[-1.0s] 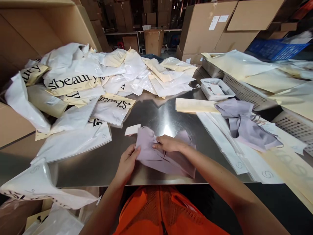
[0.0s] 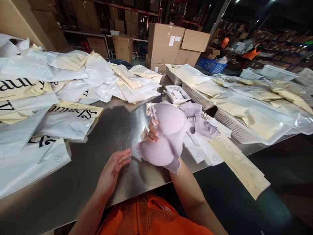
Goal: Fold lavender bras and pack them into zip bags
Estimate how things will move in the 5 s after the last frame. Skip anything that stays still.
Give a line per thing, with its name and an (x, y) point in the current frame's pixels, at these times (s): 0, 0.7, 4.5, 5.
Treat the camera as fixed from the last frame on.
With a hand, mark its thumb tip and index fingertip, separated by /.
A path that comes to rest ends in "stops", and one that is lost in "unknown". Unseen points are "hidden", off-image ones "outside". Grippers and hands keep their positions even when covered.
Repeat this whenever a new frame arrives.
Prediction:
lavender bra with tags: (158, 147) (136, 162) (140, 138) (137, 170)
left hand: (117, 152)/(127, 154) (108, 173)/(95, 167) unknown

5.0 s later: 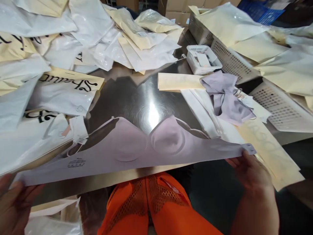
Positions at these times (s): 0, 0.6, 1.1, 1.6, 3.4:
lavender bra with tags: (146, 149) (180, 142) (153, 142) (141, 146) (155, 142)
right hand: (241, 151)/(239, 147) (262, 154)/(252, 156) (181, 138)/(171, 123) (134, 145)/(146, 140) (137, 136)/(146, 136)

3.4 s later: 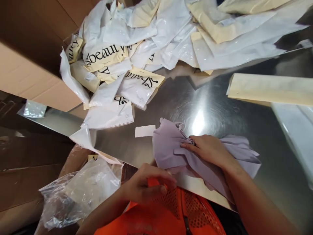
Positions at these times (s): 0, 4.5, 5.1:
left hand: (168, 187)/(176, 181) (223, 188)/(230, 172) outside/(281, 170)

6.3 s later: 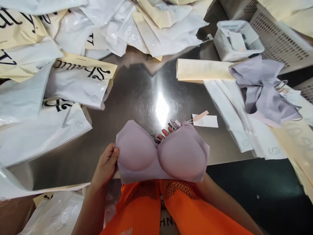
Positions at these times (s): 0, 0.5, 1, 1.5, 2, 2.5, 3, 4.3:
lavender bra with tags: (160, 157) (162, 155) (158, 152) (149, 126) (131, 119) (135, 135) (137, 138) (155, 109)
right hand: (183, 122)/(174, 126) (185, 123)/(176, 126) (189, 131)/(174, 128) unknown

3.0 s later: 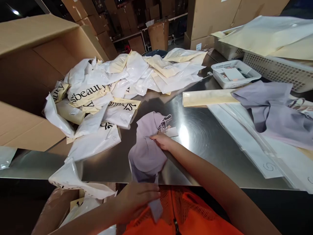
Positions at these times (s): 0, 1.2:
lavender bra with tags: (148, 147) (161, 126)
left hand: (150, 200)/(159, 193) (148, 171)/(146, 174)
right hand: (146, 136)/(148, 134) (165, 122)/(167, 119)

